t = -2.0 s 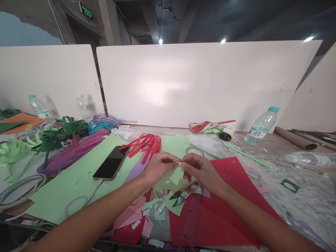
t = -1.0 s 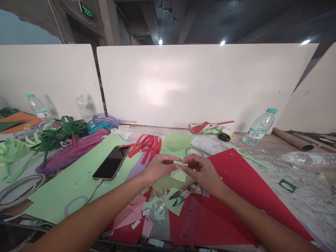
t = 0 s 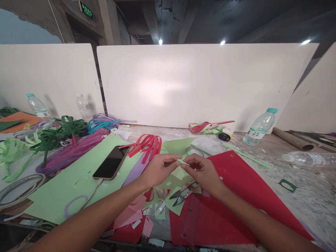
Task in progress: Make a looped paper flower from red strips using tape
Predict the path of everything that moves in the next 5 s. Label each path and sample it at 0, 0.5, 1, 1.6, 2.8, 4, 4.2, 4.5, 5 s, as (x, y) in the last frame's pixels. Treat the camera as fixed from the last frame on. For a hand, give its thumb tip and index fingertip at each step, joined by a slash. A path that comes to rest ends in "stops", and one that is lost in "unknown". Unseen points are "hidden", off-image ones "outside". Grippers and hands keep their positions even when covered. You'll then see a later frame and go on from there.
small light green paper piece: (181, 168) (182, 167) (182, 169) (182, 163) (184, 164) (175, 184) hidden hidden hidden
thin white tape roll: hidden hidden hidden hidden hidden (165, 161) (165, 161) (167, 164) (178, 152)
left hand: (181, 163)/(184, 159) (181, 164)/(183, 162) (182, 163)/(184, 162) (185, 163)/(185, 164) (184, 163)/(184, 162) (178, 178)/(198, 195) (180, 167)/(189, 179) (171, 173)/(170, 172) (173, 153)/(172, 156)
right hand: (182, 165)/(184, 165) (182, 166)/(183, 165) (183, 164)/(183, 165) (185, 165)/(183, 167) (185, 163)/(185, 163) (179, 179)/(178, 176) (181, 168)/(179, 164) (186, 197)/(181, 186) (188, 189)/(190, 190)

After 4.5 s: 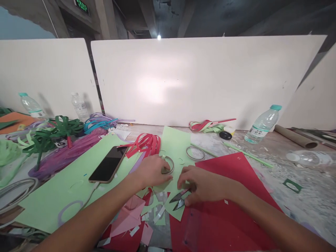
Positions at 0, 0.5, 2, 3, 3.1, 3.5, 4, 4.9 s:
small light green paper piece: hidden hidden (154, 147) (160, 151) (162, 153) (162, 152) (157, 148) (159, 149)
thin white tape roll: (166, 165) (177, 153) (182, 149) (181, 169) (183, 171) (182, 173) (174, 177) (176, 182)
metal thread snips: (182, 197) (186, 192) (203, 151) (196, 170) (197, 169) (198, 170) (186, 169) (189, 169)
left hand: (171, 174)/(169, 173) (172, 155)/(171, 157) (178, 158)/(177, 159) (175, 165)/(179, 163) (176, 170)/(181, 168) (175, 168)/(179, 169) (171, 159)/(173, 162) (174, 162)/(176, 165)
right hand: (186, 201)/(181, 189) (188, 193)/(191, 194) (189, 155)/(186, 154) (183, 176)/(189, 182) (186, 179)/(191, 183) (186, 183)/(191, 184) (182, 173)/(182, 177) (186, 173)/(185, 171)

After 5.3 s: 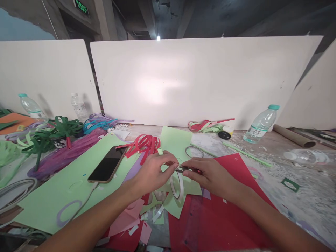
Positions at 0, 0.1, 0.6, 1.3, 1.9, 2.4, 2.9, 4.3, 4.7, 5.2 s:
small light green paper piece: (160, 152) (161, 153) (162, 153) (156, 148) (155, 147) (148, 143) (147, 142) hidden (181, 155) (176, 154)
thin white tape roll: (177, 185) (177, 186) (178, 189) (182, 187) (190, 193) (174, 150) (171, 152) stops
metal thread snips: (187, 169) (187, 170) (186, 170) (190, 166) (196, 174) stops
left hand: (175, 165)/(179, 168) (176, 166)/(180, 169) (177, 167)/(180, 169) (175, 160)/(176, 163) (172, 159)/(174, 162) (167, 152)/(168, 156) (166, 151)/(167, 154) (175, 191)/(181, 195) (181, 171)/(182, 152) (175, 156)/(176, 152)
right hand: (184, 172)/(180, 170) (183, 172)/(179, 170) (183, 173)/(179, 172) (187, 167)/(184, 165) (191, 176)/(194, 177) (183, 151)/(185, 154) (177, 147)/(181, 150) (177, 163)/(173, 147) (185, 148)/(187, 140) (184, 151)/(185, 149)

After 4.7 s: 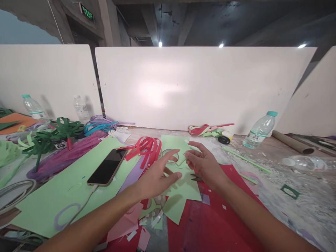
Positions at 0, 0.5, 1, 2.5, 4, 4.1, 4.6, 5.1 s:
small light green paper piece: (181, 160) (176, 158) (175, 159) (176, 162) (173, 160) (173, 161) (176, 162) (176, 164)
left hand: (181, 176)/(182, 156) (175, 160)/(176, 156) (172, 156)/(177, 155) (171, 163)/(177, 167) (175, 164)/(170, 154) (175, 167)/(171, 155) (176, 167)/(175, 166) (174, 168)/(175, 159)
right hand: (186, 153)/(187, 144) (184, 155)/(185, 153) (179, 161)/(181, 167) (176, 164)/(180, 171) (175, 168)/(178, 172) (175, 167)/(177, 172) (177, 167)/(177, 173) (177, 168)/(178, 174)

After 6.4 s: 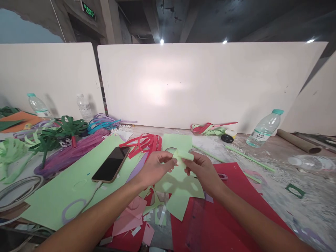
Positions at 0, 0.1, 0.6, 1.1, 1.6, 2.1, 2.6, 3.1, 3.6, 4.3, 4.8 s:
small light green paper piece: (183, 156) (181, 156) (183, 157) (181, 152) (181, 161) (181, 161) (180, 163) (182, 154) (179, 161) (178, 166) (179, 164)
left hand: (178, 160)/(180, 165) (177, 158)/(178, 165) (176, 156)/(170, 158) (177, 161)/(181, 161) (178, 163)/(181, 170) (178, 163)/(181, 168) (177, 163)/(176, 172) (167, 155)/(168, 159) (177, 161)/(180, 154) (179, 165)/(182, 160) (179, 163)/(182, 160)
right hand: (182, 158)/(183, 165) (179, 161)/(181, 168) (177, 165)/(178, 170) (180, 163)/(181, 168) (180, 166)/(184, 173) (181, 166)/(184, 173) (181, 167)/(185, 173) (182, 163)/(185, 169) (180, 169)/(182, 176) (181, 161)/(182, 161) (180, 163)/(182, 162)

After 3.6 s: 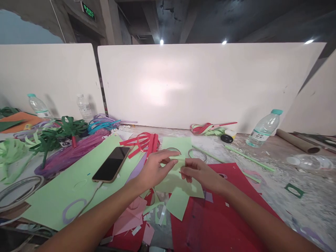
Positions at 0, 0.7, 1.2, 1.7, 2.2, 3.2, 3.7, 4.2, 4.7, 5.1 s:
left hand: (176, 161)/(180, 154) (178, 165)/(181, 160) (179, 163)/(182, 160) (179, 163)/(181, 158) (179, 163)/(181, 159) (179, 164)/(181, 159) (179, 162)/(181, 159) (180, 162)/(181, 159) (180, 163)/(180, 159) (180, 161)/(182, 162)
right hand: (180, 169)/(182, 176) (181, 161)/(182, 161) (180, 163)/(182, 162) (181, 162)/(184, 162) (180, 162)/(182, 163) (181, 163)/(180, 161) stops

